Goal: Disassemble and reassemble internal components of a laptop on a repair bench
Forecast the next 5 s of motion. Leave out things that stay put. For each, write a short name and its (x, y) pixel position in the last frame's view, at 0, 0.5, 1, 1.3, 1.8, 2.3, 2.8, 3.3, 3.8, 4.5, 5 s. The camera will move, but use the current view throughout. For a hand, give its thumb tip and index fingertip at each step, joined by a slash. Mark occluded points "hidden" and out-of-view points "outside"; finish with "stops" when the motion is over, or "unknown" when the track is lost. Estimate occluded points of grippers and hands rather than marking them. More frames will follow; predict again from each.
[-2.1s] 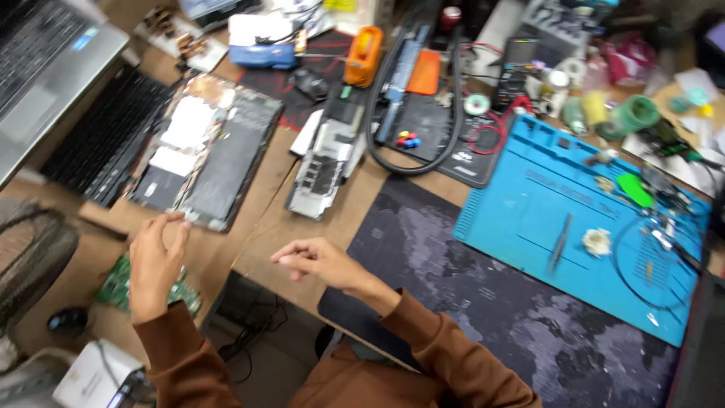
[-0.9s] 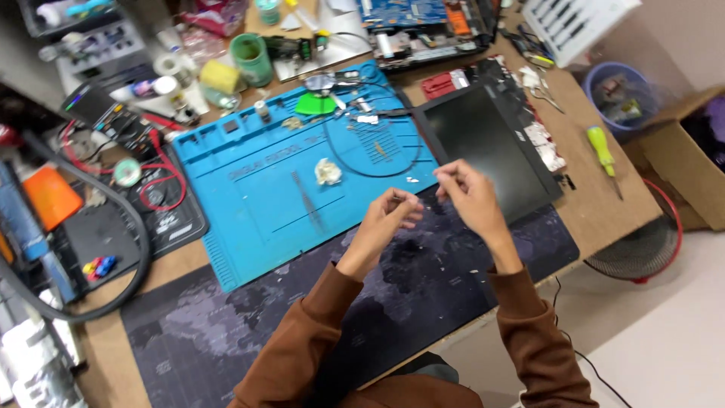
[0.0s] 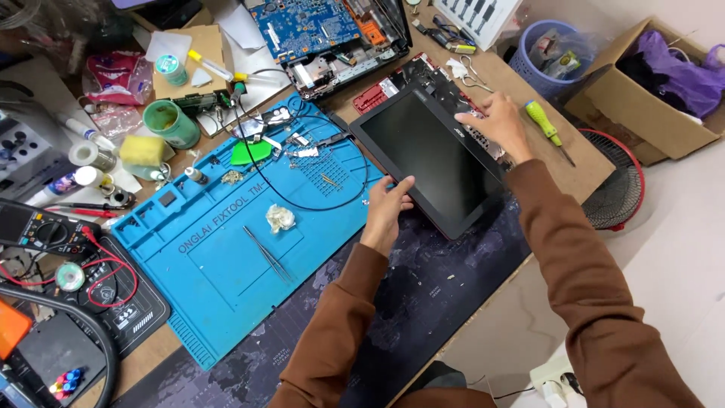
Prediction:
black Acer laptop screen: (428, 159) (403, 167) (354, 235) (313, 276) (239, 322) (195, 350) (190, 346) stops
red laptop palmrest case: (442, 91) (452, 116) (444, 118) (458, 112) (439, 127) (390, 175) (386, 175) (385, 185) (411, 172) (437, 154) (407, 167)
metal tweezers: (266, 253) (266, 253) (266, 253) (266, 253) (266, 253) (266, 253) (266, 253) (266, 253) (256, 227) (349, 182) hidden
left hand: (409, 179)/(400, 177) (389, 191)/(381, 177) (311, 267)/(296, 243) (282, 330)/(268, 291) (267, 373)/(233, 350) (242, 376)/(208, 365) (225, 382)/outside (258, 364)/(275, 368) (268, 254)/(269, 249) (353, 191)/(349, 202) (379, 250)/(376, 201)
right hand: (457, 119)/(484, 106) (451, 127)/(487, 101) (475, 90)/(485, 102) (502, 80)/(511, 112) (454, 93)/(447, 97) (397, 130)/(395, 150) (395, 133)/(394, 149) (392, 142)/(389, 154) (422, 129)/(421, 145) (452, 109)/(453, 129) (424, 118)/(422, 138)

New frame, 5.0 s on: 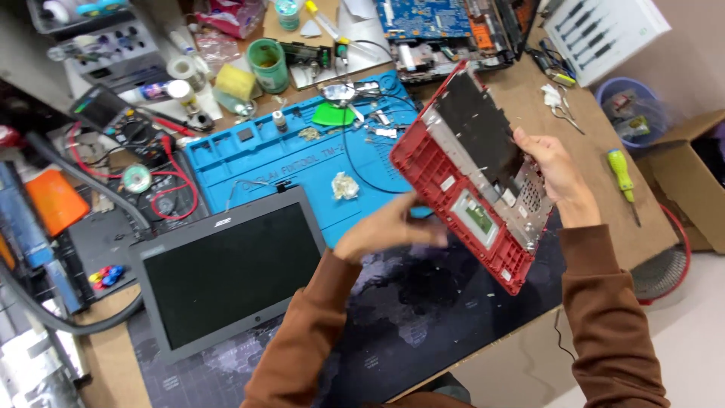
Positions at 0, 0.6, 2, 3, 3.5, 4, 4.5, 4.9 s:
red laptop palmrest case: (476, 176) (294, 248) (154, 271) (231, 269) (256, 266) (274, 248) stops
left hand: (443, 244)/(448, 198) (273, 297)/(281, 275) (96, 313)/(159, 268) (146, 306)/(137, 298) (185, 297)/(164, 284) (204, 271)/(193, 278) (209, 233)/(181, 214) (195, 238)/(183, 216)
right hand: (514, 133)/(503, 152) (376, 166)/(390, 187) (229, 250)/(214, 249) (297, 272)/(300, 237) (320, 238)/(330, 229) (340, 216)/(344, 203) (321, 180)/(315, 162) (325, 179)/(314, 163)

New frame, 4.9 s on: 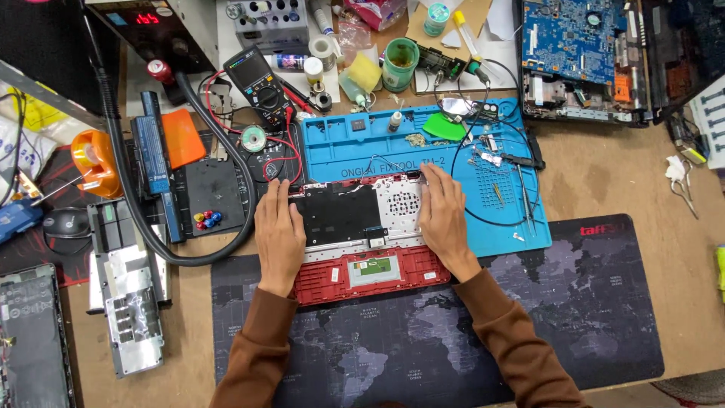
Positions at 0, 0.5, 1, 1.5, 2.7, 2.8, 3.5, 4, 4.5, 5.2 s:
left hand: (292, 206)/(288, 183) (290, 205)/(289, 184) (287, 209)/(291, 190) (290, 208)/(290, 189) (277, 209)/(274, 192) (276, 209)/(277, 191) (281, 212)/(277, 194) (281, 210)/(280, 197) (289, 200)/(275, 182) (285, 202)/(283, 201)
right hand: (427, 187)/(419, 168) (432, 190)/(419, 176) (437, 191)/(420, 180) (423, 191)/(433, 161) (403, 198)/(395, 176) (354, 211)/(343, 190) (302, 219)/(285, 191) (307, 220)/(287, 192) (294, 221)/(292, 188) (295, 221)/(290, 198)

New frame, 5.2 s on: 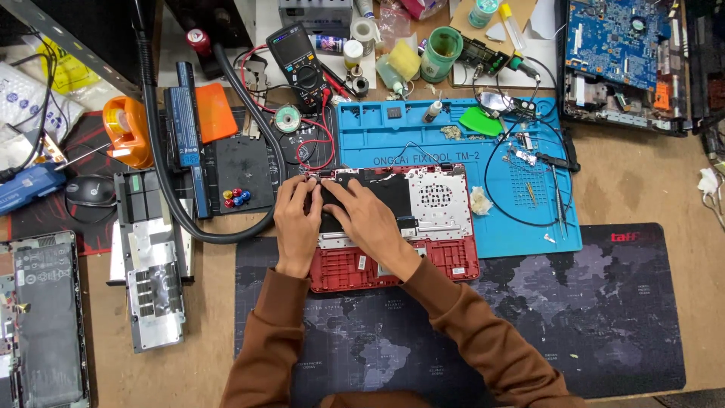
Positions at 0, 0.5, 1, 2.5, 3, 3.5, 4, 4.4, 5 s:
left hand: (316, 187)/(314, 186) (319, 191)/(318, 176) (306, 191)/(309, 184) (320, 177)/(326, 179) (325, 177)/(327, 176) (324, 179)/(324, 173) (325, 178)/(330, 178) (326, 176)/(327, 182) (323, 172)/(324, 181)
right hand: (327, 207)/(323, 183) (356, 167)/(349, 163) (341, 159)/(345, 164) (370, 178)/(358, 171) (349, 183)/(341, 178) (352, 183)/(342, 174) (354, 181)/(347, 166) stops

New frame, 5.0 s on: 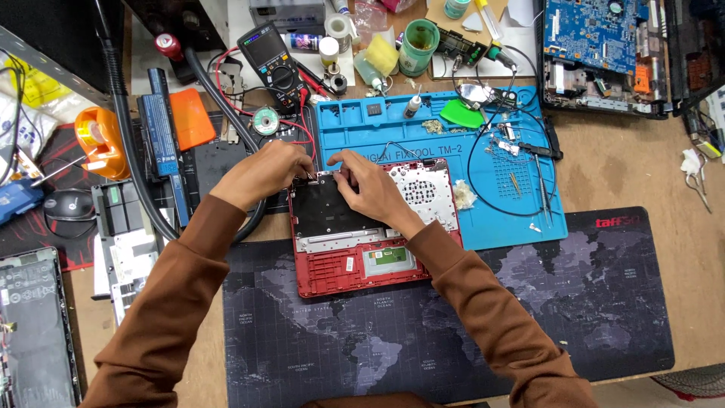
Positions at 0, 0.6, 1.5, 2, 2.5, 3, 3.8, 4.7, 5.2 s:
red laptop palmrest case: (376, 228) (377, 227) (377, 228) (379, 225) (374, 239) (396, 222) (371, 209) stops
left hand: (304, 171)/(306, 180) (312, 190)/(311, 188) (325, 177)/(332, 172) (367, 171)/(373, 162) (362, 183)/(350, 182) (346, 270)/(354, 271) (359, 276)/(374, 273) (291, 145)/(304, 142) (289, 139)/(302, 134)
right hand: (337, 177)/(328, 164) (337, 176)/(330, 164) (343, 191)/(334, 182) (404, 302)/(382, 291) (412, 300)/(407, 276) (447, 198)/(440, 186) (371, 159)/(369, 154) (374, 136)/(374, 135) (315, 10)/outside

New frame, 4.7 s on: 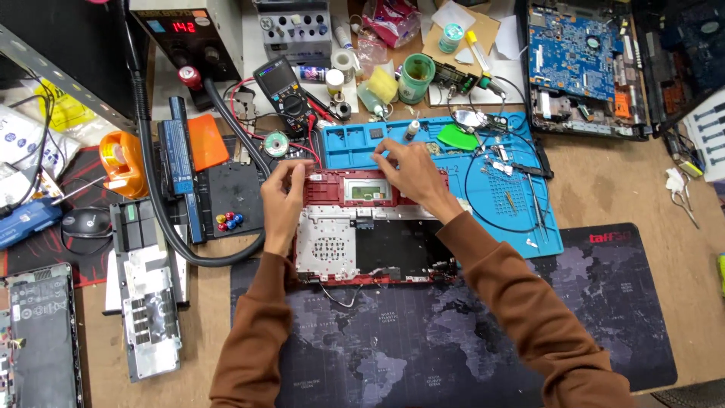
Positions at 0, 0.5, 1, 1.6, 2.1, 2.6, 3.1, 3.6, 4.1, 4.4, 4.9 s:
small white-capped bottle: (411, 131) (411, 131) (411, 131) (411, 131) (411, 131) (411, 131) (411, 131) (411, 131) (418, 102) (425, 102) (425, 105)
dark blue precision screwdriver: hidden hidden (335, 1) (435, 128) (467, 175) (454, 178) (490, 185) stops
left hand: (301, 167)/(314, 164) (299, 161)/(311, 157) (298, 160)/(311, 156) (302, 161)/(315, 159) (306, 165)/(318, 163) (304, 163)/(316, 161) (308, 163)/(319, 162) (413, 141)/(407, 128) (425, 110)/(427, 97) (428, 111)/(433, 99) (415, 135)/(415, 132)
right hand: (378, 158)/(377, 158) (325, 48)/(325, 10) (333, 6)/(331, 0) (426, 129)/(424, 127) (460, 174)/(457, 171) (452, 179)/(451, 176) (490, 182)/(486, 184) (493, 183)/(490, 185) (488, 182)/(485, 181) stops

